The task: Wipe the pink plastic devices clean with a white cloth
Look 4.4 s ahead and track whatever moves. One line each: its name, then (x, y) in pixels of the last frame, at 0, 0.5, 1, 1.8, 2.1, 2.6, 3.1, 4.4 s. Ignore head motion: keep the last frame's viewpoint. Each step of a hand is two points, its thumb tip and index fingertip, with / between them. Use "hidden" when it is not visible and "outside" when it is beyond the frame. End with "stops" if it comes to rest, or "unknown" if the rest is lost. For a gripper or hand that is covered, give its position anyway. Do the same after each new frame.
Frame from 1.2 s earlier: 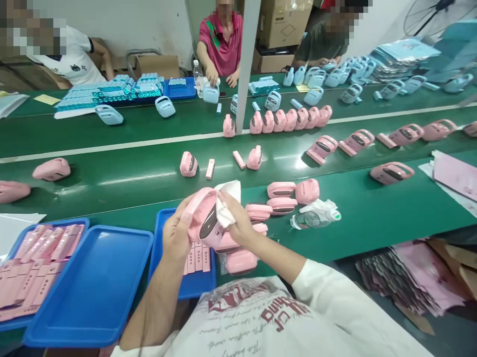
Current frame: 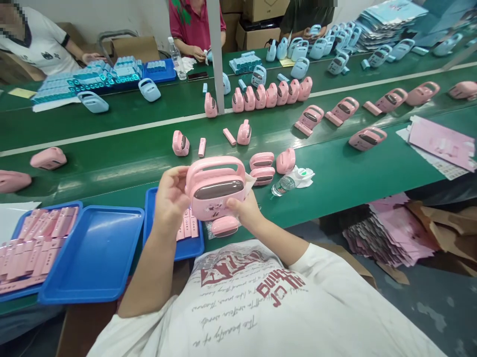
white cloth: (250, 184) (248, 187) (228, 193) (251, 146) (244, 159) (250, 181) (254, 193) (234, 182)
pink speaker with handle: (216, 188) (218, 193) (195, 193) (222, 176) (215, 173) (206, 176) (157, 164) (157, 144)
left hand: (196, 198)/(194, 171) (223, 211)/(197, 173) (216, 196)/(180, 164) (208, 175)/(216, 172) (202, 170)/(223, 171) (192, 176)/(205, 176) (161, 163)/(148, 163) (198, 195)/(204, 194)
right hand: (226, 202)/(226, 171) (244, 174)/(235, 173) (207, 206)/(196, 188) (247, 144)/(226, 141) (224, 171)/(219, 152) unknown

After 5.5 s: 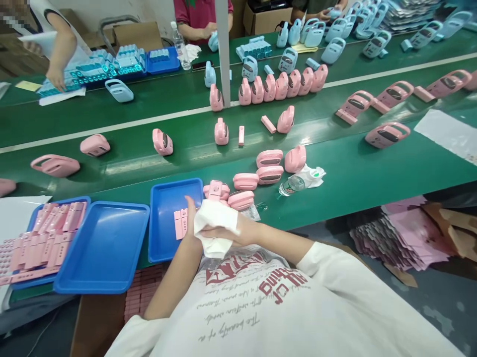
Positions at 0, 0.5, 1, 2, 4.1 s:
white cloth: (216, 226) (242, 186) (246, 186) (220, 210) (214, 202)
pink stick microphone: hidden (175, 185) (184, 166) (199, 133) (199, 133)
pink stick microphone: (198, 223) (198, 223) (198, 223) (218, 237) (264, 202)
pink stick microphone: (194, 222) (194, 222) (194, 222) (194, 222) (201, 203)
right hand: (213, 232)/(201, 224) (246, 177)/(245, 177) (248, 178)/(249, 179) (219, 228)/(208, 219) (210, 221)/(197, 217)

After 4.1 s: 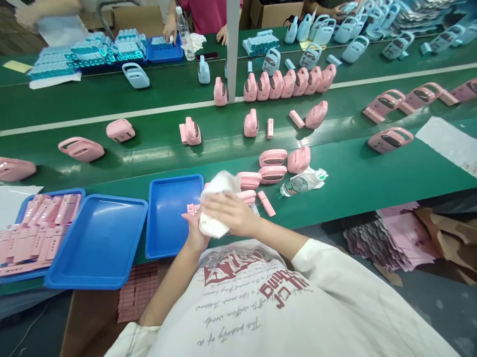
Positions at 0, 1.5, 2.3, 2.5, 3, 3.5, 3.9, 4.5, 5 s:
white cloth: (218, 201) (313, 206) (249, 220) (273, 190) (262, 203) (273, 197) (276, 201) (276, 199) (266, 174)
pink speaker with handle: (120, 130) (120, 130) (120, 130) (120, 130) (120, 130) (120, 130) (120, 130) (133, 108) (114, 79)
pink stick microphone: (204, 201) (267, 211) (250, 205) (244, 202) (264, 187) hidden hidden hidden (271, 199)
left hand: (187, 204)/(219, 204) (269, 219)/(264, 210) unknown
right hand: (213, 220)/(200, 216) (327, 201)/(318, 197) (249, 228)/(234, 217) (280, 188)/(262, 183) (256, 192)/(258, 187) (270, 198)/(273, 194) (272, 201)/(273, 200) (272, 199)/(273, 199) (269, 166)/(265, 171)

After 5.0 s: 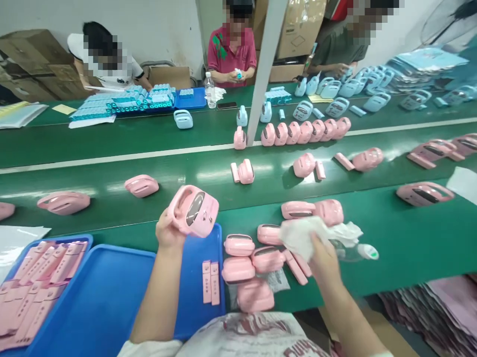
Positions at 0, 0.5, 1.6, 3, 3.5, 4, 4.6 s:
white cloth: (302, 237) hidden (321, 303) (319, 291) (328, 285) (267, 232) (209, 196)
pink speaker with handle: (194, 211) outside (298, 345) (182, 209) (141, 189) (154, 177) (171, 174)
pink speaker with handle: (142, 185) (142, 185) (142, 185) (142, 185) (142, 185) (142, 185) (195, 221)
pink stick microphone: (302, 262) (302, 262) (302, 262) (305, 259) (309, 262) (250, 209) (190, 181)
left hand: (175, 207)/(185, 213) (239, 309)/(237, 286) (251, 280)/(258, 258) (176, 199)/(175, 200) (140, 182)/(139, 182) (165, 182)/(157, 171) (188, 221)/(191, 217)

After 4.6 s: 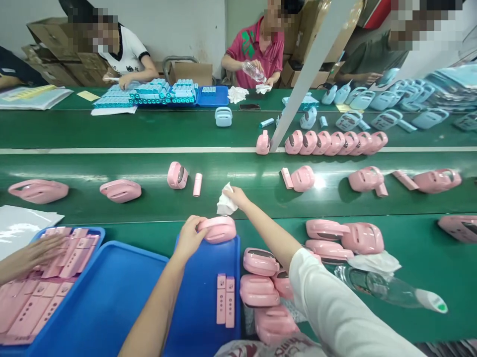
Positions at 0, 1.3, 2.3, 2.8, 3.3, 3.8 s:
white cloth: (227, 200) (331, 252) (367, 331) (377, 338) (414, 282) outside
pink speaker with handle: (217, 230) (265, 234) stops
pink speaker with handle: (121, 190) (143, 200) outside outside outside outside
clear plastic bottle: (388, 287) (388, 287) (388, 287) (388, 287) (390, 288) (407, 294)
left hand: (206, 227)/(209, 223) (136, 201)/(138, 197) (357, 350)/(338, 312) outside/(320, 311) outside/(349, 335) outside/(319, 305)
right hand: (222, 191)/(223, 192) (333, 241)/(322, 236) (374, 351)/(335, 314) (405, 333)/(356, 297) (414, 286)/(399, 263) outside

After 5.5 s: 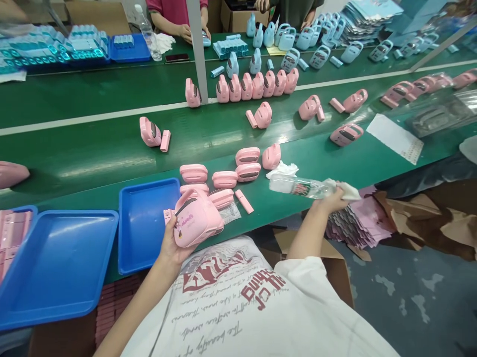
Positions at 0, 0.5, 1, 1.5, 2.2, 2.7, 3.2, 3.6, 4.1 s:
white cloth: (341, 190) (300, 163) (229, 180) (231, 192) (215, 191) (222, 166) (209, 204) (203, 190) (268, 218)
pink speaker with handle: (197, 217) (197, 206) (210, 190) (203, 193) hidden hidden (201, 177) (193, 179) (139, 179)
clear plastic bottle: (302, 186) (280, 176) (277, 178) stops
left hand: (178, 214)/(190, 208) (201, 224)/(185, 194) (225, 211)/(199, 183) (221, 215)/(190, 181) unknown
right hand: (339, 178)/(334, 174) (304, 161)/(297, 159) (223, 198)/(213, 178) (231, 210)/(214, 190) (223, 195)/(200, 193) (227, 188)/(204, 178) (195, 222)/(187, 208) (203, 216)/(198, 214) (248, 208)/(251, 206)

